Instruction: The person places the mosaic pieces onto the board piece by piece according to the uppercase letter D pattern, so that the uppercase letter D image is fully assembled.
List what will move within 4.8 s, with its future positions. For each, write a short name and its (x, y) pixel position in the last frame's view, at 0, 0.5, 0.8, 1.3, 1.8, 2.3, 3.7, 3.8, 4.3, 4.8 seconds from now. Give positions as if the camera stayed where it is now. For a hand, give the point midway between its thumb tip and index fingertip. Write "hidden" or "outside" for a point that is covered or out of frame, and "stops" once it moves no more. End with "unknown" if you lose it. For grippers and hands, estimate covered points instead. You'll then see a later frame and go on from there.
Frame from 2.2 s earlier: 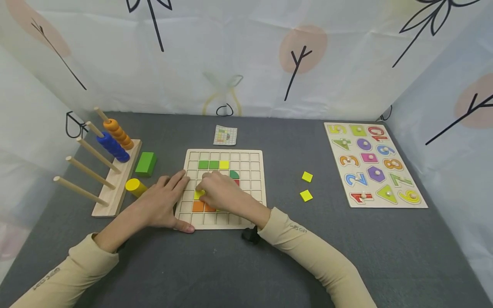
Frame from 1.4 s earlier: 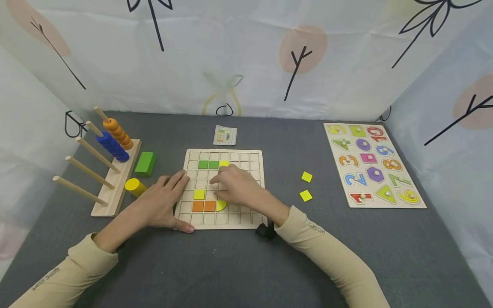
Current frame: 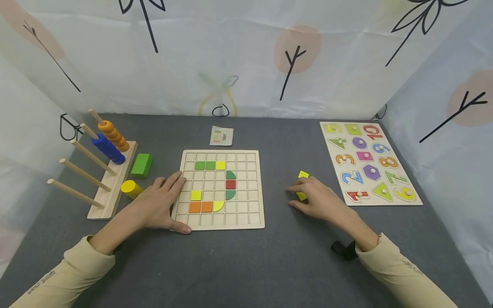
yellow square tile: (301, 196) (305, 198) (297, 197) (290, 195) (284, 194) (264, 188) (199, 183) stops
right hand: (288, 199) (300, 200) (293, 199) (286, 197) (279, 197) (259, 190) (194, 185) stops

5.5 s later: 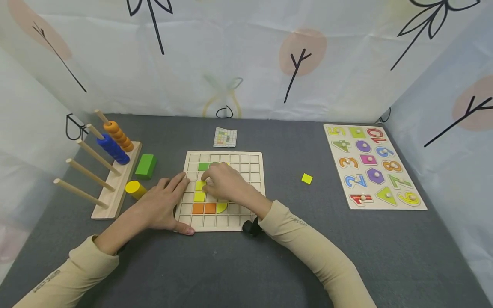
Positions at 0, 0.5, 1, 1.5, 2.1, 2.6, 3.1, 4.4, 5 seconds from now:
yellow square tile: (307, 179) (307, 179) (307, 179) (307, 179) (307, 179) (303, 180) (293, 178) (229, 169) (203, 176)
right hand: (201, 185) (221, 180) (252, 177) (284, 176) (302, 181) (299, 181) (290, 179) (225, 172) (200, 177)

